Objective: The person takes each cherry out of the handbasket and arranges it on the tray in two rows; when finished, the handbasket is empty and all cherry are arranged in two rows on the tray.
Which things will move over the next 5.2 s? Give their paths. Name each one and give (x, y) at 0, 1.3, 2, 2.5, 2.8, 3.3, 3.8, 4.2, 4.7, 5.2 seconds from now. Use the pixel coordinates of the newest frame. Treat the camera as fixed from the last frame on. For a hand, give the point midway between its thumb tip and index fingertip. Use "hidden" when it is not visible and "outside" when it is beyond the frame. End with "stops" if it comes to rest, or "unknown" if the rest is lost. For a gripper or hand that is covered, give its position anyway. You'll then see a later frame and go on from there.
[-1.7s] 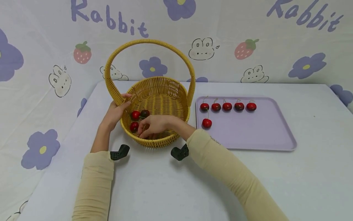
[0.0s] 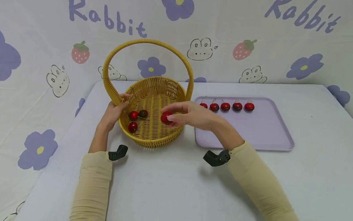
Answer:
red cherry: (166, 117) (214, 120) (215, 123) stops
right hand: (170, 116) (214, 118) (215, 122) (215, 120) (217, 118) (217, 118) (221, 114) (219, 107) (197, 104) (168, 108)

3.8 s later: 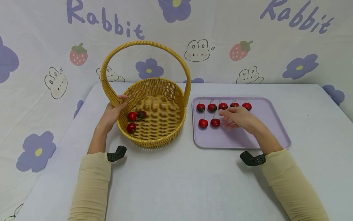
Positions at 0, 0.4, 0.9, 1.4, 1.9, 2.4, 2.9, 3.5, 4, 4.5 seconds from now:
red cherry: (131, 128) (131, 128) (131, 128) (131, 128) (131, 128) (131, 128) (131, 129) (135, 124) (148, 113) (160, 107)
right hand: (218, 114) (216, 107) (195, 104) (166, 108) (147, 114) (141, 114) (135, 120) (139, 124) (151, 115) (162, 108)

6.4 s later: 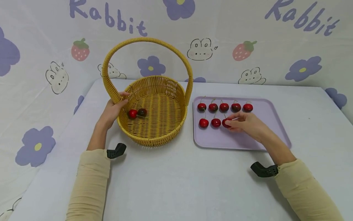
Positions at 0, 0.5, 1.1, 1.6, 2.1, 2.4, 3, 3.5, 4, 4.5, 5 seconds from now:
right hand: (225, 120) (225, 120) (226, 120) (226, 120) (227, 119) (228, 117) (230, 107) (203, 106) (172, 104) (160, 102) (152, 102)

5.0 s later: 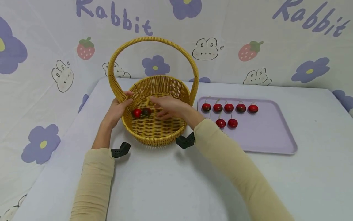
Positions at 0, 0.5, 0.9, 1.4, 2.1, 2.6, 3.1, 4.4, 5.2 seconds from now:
dark red cherry: (146, 112) (146, 112) (144, 118) (144, 124) (142, 131) (144, 132) (145, 133) (151, 121) (169, 113)
right hand: (157, 101) (152, 105) (152, 108) (149, 110) (147, 121) (149, 127) (151, 131) (156, 120) (173, 112)

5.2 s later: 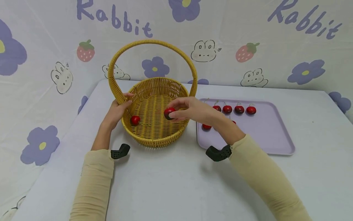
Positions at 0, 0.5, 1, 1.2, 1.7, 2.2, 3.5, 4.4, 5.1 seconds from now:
dark red cherry: (169, 114) (190, 117) (213, 121) (221, 120) (240, 119) (245, 123) stops
right hand: (173, 112) (191, 116) (212, 120) (220, 119) (237, 118) (241, 122) (241, 121) (242, 120) (244, 118)

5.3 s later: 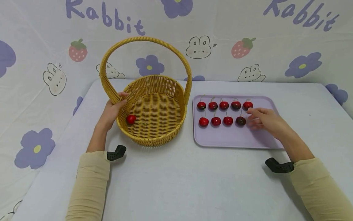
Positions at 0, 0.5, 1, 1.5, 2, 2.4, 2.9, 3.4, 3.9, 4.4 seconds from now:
bright red cherry: (131, 119) (131, 119) (131, 119) (131, 119) (131, 119) (131, 119) (131, 119) (131, 119) (131, 126) (134, 119)
right hand: (243, 111) (240, 104) (208, 105) (177, 104) (158, 104) (148, 105) (146, 107) (141, 111) (135, 122) (138, 117)

